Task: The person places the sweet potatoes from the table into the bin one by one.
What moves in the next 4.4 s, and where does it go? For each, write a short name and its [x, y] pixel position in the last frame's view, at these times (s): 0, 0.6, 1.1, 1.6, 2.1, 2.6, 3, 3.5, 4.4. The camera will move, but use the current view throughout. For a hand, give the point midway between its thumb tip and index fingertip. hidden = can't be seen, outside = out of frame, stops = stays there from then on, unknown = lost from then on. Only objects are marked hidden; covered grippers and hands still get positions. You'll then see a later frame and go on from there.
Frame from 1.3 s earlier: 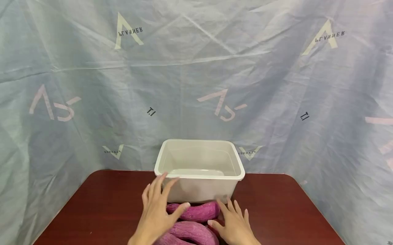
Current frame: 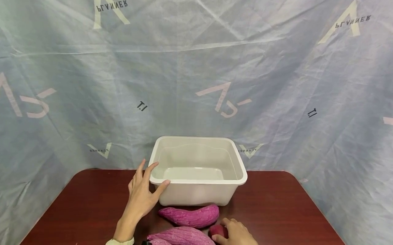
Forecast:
small dark red sweet potato: [219, 232] [218, 230] [218, 224] [220, 223] [218, 217] [219, 214] [216, 211] [213, 208] [205, 201]
left hand: [163, 173] [163, 182] stops
right hand: [217, 234] [216, 230] [216, 224] [216, 222] [214, 215] [215, 212] [213, 207] [210, 204] [202, 198]

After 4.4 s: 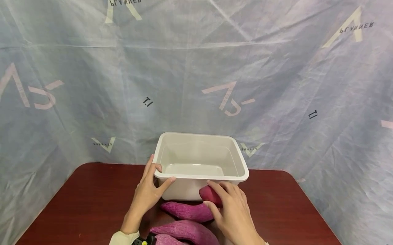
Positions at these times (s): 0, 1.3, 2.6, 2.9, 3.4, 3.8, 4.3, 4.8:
small dark red sweet potato: [210, 195] [196, 177] [190, 164] [190, 164] [190, 158] [193, 156] [194, 161] [196, 167]
right hand: [207, 192] [192, 175] [186, 162] [186, 162] [187, 156] [190, 153] [190, 154] [191, 157]

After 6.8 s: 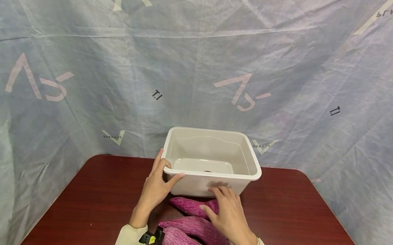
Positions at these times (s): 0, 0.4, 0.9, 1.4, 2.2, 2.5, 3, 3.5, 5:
long purple sweet potato: [196, 226] [196, 226] [196, 226] [196, 225] [195, 226] [195, 223] [196, 221] [197, 218] [205, 206]
right hand: [206, 200] [207, 206] [204, 220] [203, 228] [204, 231] [203, 228] [204, 226] [205, 222] [217, 209]

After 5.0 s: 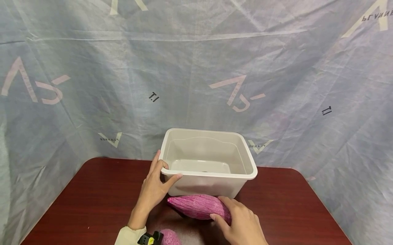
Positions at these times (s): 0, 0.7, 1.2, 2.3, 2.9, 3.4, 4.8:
long purple sweet potato: [203, 205] [208, 196] [212, 185] [206, 155] [206, 150] [208, 156] [207, 165]
right hand: [215, 208] [221, 200] [224, 190] [219, 158] [217, 151] [220, 151] [219, 174]

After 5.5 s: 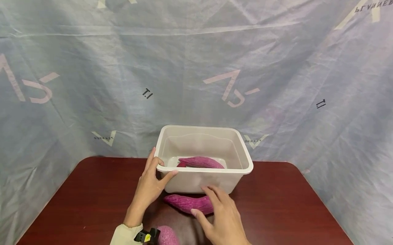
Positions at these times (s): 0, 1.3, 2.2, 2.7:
long pinkish-purple sweet potato: [167, 238] [166, 236] [172, 237] [175, 234]
right hand: [198, 199] [165, 231] [171, 234] [172, 230]

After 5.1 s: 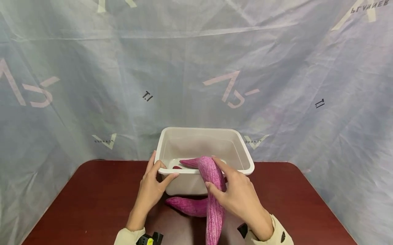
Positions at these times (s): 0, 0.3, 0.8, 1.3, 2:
long pinkish-purple sweet potato: [216, 197] [215, 193] [215, 183] [215, 170] [212, 145]
right hand: [210, 170] [210, 166] [211, 155] [211, 142] [213, 122]

